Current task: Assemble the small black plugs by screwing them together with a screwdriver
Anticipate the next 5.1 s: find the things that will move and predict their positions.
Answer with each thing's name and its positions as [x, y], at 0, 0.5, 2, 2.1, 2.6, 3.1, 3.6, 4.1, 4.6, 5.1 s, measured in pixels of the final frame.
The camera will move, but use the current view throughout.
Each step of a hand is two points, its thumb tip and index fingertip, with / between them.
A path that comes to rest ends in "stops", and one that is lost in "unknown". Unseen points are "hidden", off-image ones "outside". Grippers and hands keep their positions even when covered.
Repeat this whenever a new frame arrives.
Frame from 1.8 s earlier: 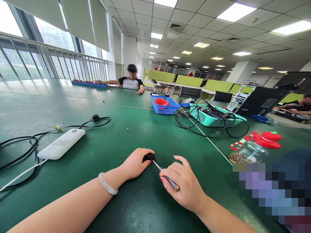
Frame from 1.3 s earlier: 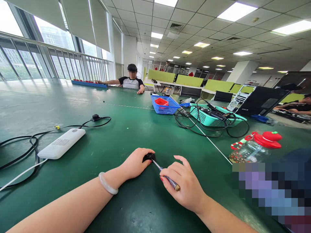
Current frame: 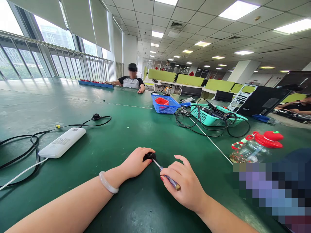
right hand: [165, 174]/[162, 177] [164, 174]/[162, 177] [165, 174]/[162, 177] [164, 175]/[162, 177] [160, 181]/[158, 181] [163, 175]/[158, 174] [163, 178]/[160, 180] [163, 180]/[160, 182] stops

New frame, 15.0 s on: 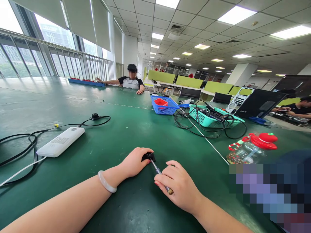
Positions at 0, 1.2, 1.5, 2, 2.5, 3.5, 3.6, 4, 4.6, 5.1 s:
clear-handled screwdriver with brass cap: [162, 177] [162, 175] [162, 173] [161, 174] [160, 176] [162, 171] [163, 171] [163, 169] stops
small black plug insert: hidden [150, 153] [150, 152] [150, 152] [150, 153] [152, 152] [152, 151] [153, 150] [156, 150] [157, 148]
right hand: [159, 179]/[157, 182] [160, 177]/[158, 179] [160, 177]/[158, 179] [159, 179]/[156, 180] [158, 180]/[155, 181] [161, 174]/[157, 175] [161, 174]/[157, 175] [162, 172]/[158, 172] stops

